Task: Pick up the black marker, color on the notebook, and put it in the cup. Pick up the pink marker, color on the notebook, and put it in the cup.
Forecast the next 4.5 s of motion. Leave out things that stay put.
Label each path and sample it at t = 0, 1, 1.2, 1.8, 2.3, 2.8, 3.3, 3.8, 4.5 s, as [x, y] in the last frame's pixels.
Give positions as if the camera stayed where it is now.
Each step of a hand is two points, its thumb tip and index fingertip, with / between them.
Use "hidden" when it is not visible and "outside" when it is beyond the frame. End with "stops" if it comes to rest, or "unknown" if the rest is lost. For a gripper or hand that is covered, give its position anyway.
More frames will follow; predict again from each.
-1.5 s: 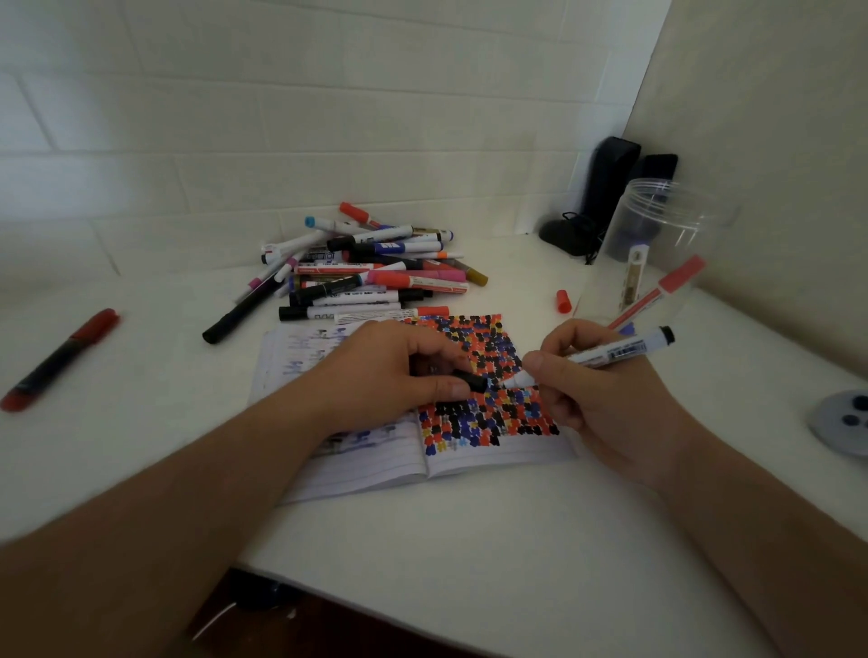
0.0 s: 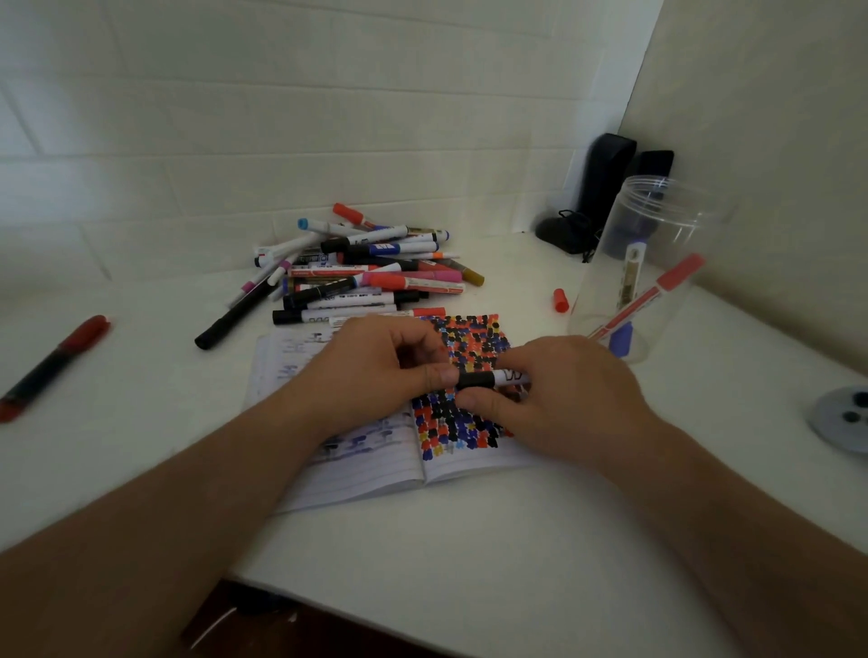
white marker with black cap: [513, 379] [734, 220] [834, 42] [600, 300] [633, 287] stops
white marker with red cap: [397, 313] [397, 313] [397, 313] [397, 313] [382, 312] [414, 313] [470, 299] [460, 353] [661, 267]
left hand: [455, 372]/[446, 368] [456, 383]/[450, 380] [456, 382]/[451, 381] [448, 370]/[439, 372] [401, 313]/[394, 299] [411, 318]/[403, 306] [469, 299]/[469, 284] [460, 321]/[459, 338] [478, 391]/[478, 373]
right hand: [458, 396]/[510, 398] outside/[747, 123] outside [621, 202]/[644, 235] [591, 214]/[634, 166] [493, 353]/[494, 349] [484, 316]/[484, 271] [460, 353]/[460, 358] [626, 295]/[624, 216]

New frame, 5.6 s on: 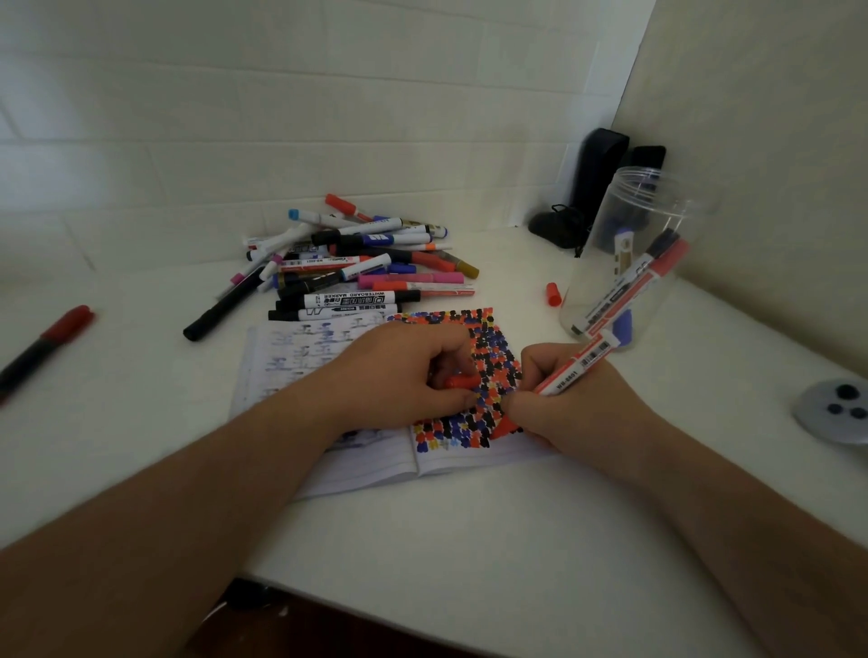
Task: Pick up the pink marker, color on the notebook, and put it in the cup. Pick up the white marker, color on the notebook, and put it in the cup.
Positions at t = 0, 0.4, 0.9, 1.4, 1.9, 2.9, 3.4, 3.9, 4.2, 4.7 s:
white marker with red cap: [570, 373] [571, 371] [571, 371] [572, 371] [603, 343] [515, 339] [489, 353] [519, 378] [515, 385] outside
left hand: [477, 398]/[465, 373] [477, 397]/[465, 372] [477, 396]/[465, 374] [476, 397]/[464, 374] [464, 351]/[472, 352] [447, 323]/[448, 325] [477, 361]/[463, 350] [466, 373]/[467, 359] stops
right hand: [505, 399]/[536, 406] [507, 397]/[536, 404] [507, 396]/[537, 403] [509, 399]/[538, 406] [537, 342]/[566, 355] [545, 336]/[514, 331] [488, 354]/[489, 344] [457, 386]/[537, 399] [466, 380]/[530, 398] outside

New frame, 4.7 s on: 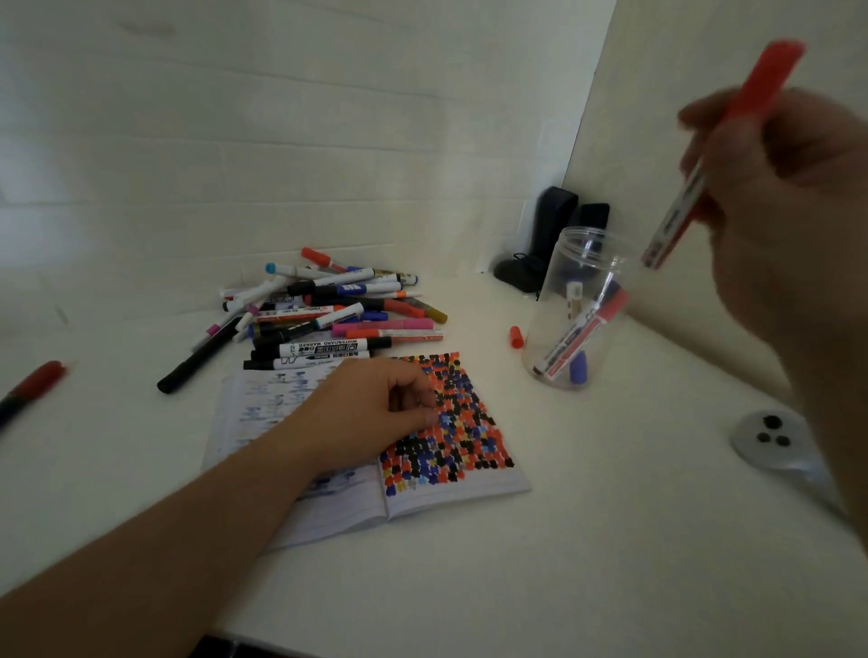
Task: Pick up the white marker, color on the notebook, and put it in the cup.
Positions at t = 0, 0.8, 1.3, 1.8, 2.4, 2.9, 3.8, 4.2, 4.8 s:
white marker with red cap: [712, 163] [577, 338] stops
white whiteboard marker with black cap: [331, 347] [331, 347] [340, 348] [396, 303] [422, 376] [460, 368] [544, 350] [521, 416] [520, 415]
left hand: [438, 413]/[431, 406] [436, 410]/[430, 410] [327, 331]/[327, 328] [368, 323]/[368, 331] [413, 357]/[417, 377] [424, 397]/[408, 397] [438, 447]/[438, 424] stops
right hand: [733, 101]/[695, 109] [595, 251]/[595, 277] [444, 359]/[440, 354] [451, 331]/[445, 315] [407, 388]/[412, 398] [410, 399]/[416, 395] [488, 361]/[509, 369] [468, 439]/[506, 445] [477, 433]/[514, 436]

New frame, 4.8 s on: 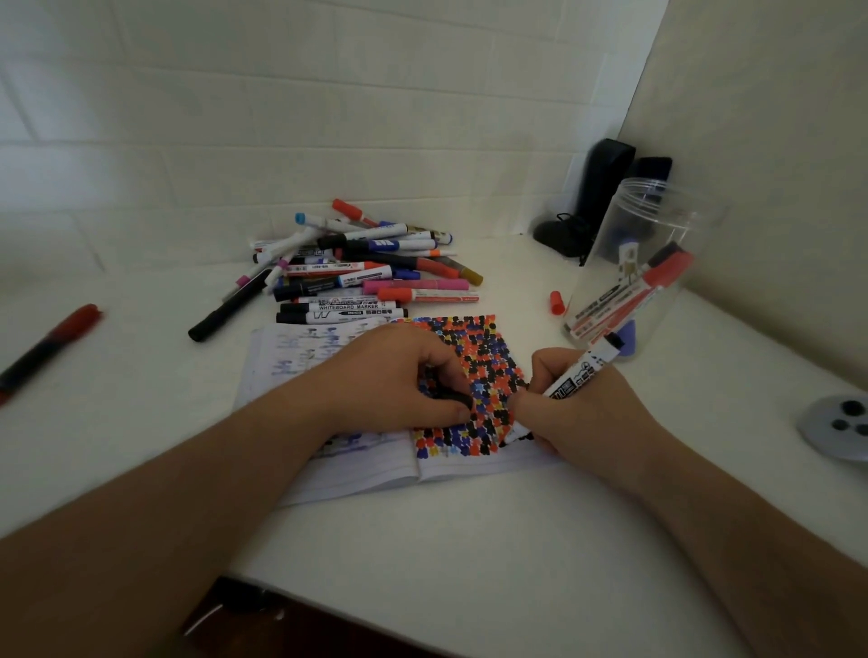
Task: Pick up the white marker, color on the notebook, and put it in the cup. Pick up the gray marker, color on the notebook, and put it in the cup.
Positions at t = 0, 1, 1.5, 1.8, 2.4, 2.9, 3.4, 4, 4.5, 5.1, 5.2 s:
white whiteboard marker with black cap: [568, 383] [570, 382] [571, 379] [594, 354] [561, 360] [527, 358] [514, 358] [532, 340] [736, 151] [620, 296] [620, 295]
left hand: [472, 412]/[471, 393] [472, 411]/[472, 393] [473, 405]/[475, 387] [461, 365]/[477, 355] [465, 374]/[479, 361] [461, 361]/[480, 348] [440, 362]/[460, 347] [447, 358]/[465, 349] [458, 358]/[463, 354] [457, 366]/[460, 363] [455, 362]/[458, 362]
right hand: [514, 400]/[555, 405] [515, 399]/[558, 404] [514, 397]/[553, 404] [537, 350]/[548, 356] [549, 340]/[523, 360] [543, 338]/[520, 346] [545, 339]/[536, 362] [571, 307]/[579, 302] [768, 113]/[814, 86] [648, 206]/[661, 244] [650, 205]/[653, 235]

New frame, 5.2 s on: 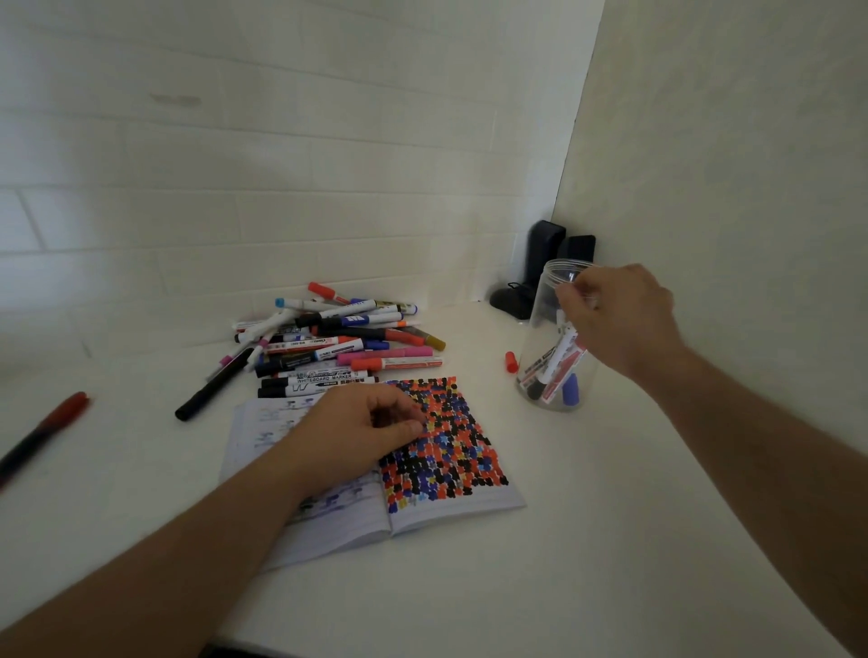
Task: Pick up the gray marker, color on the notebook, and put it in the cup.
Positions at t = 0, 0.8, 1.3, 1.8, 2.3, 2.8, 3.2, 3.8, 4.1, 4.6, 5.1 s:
all-black marker: [216, 384] [217, 379] [208, 380] [467, 414] [538, 411] [519, 432] [518, 431] [515, 433] [522, 428] [516, 432] [480, 430]
left hand: [420, 422]/[423, 422] [227, 389]/[200, 380] [180, 397]/[208, 410] [447, 426]/[463, 390] [417, 464]/[441, 460] [421, 465]/[446, 457] [418, 462]/[442, 462] [419, 464]/[443, 461] [420, 463]/[444, 457] [418, 463]/[440, 460] [411, 451]/[420, 421]
right hand: [568, 283]/[575, 305] [427, 421]/[422, 402] [426, 416]/[422, 406] [465, 382]/[437, 384] [483, 436]/[508, 441] [463, 456]/[500, 459] [469, 458]/[507, 458] [463, 456]/[499, 461] [467, 454]/[501, 458] [469, 462]/[503, 463] [504, 405]/[466, 417]

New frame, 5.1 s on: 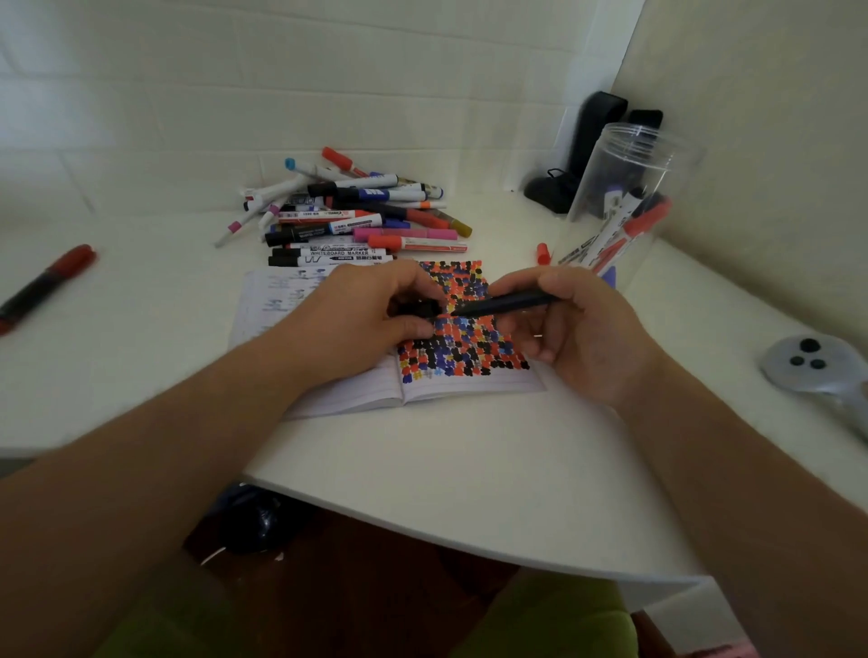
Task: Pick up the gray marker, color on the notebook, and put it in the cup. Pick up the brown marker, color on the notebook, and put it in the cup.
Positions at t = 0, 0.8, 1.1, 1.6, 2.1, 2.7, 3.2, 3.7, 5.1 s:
all-black marker: [509, 303] [473, 303] [466, 297] [443, 299] [82, 221] [78, 241] [74, 258] stops
thin white and pink pen: [240, 224] [240, 224] [240, 224] [240, 224] [240, 224] [240, 224] [219, 178] [514, 263] [566, 282]
left hand: [429, 329]/[441, 298] [436, 322]/[444, 289] [430, 314]/[440, 282] [413, 299]/[428, 276] [98, 231]/[103, 228] [160, 237]/[151, 226] [211, 205]/[213, 215] [461, 279]/[462, 300] [431, 307]/[437, 275]
right hand: [537, 283]/[493, 293] [498, 296]/[493, 301] [486, 284]/[488, 304] [453, 313]/[468, 311] [448, 319]/[452, 286] [464, 296]/[462, 285] [480, 270]/[467, 280] [500, 258]/[489, 260] [586, 222]/[548, 283]

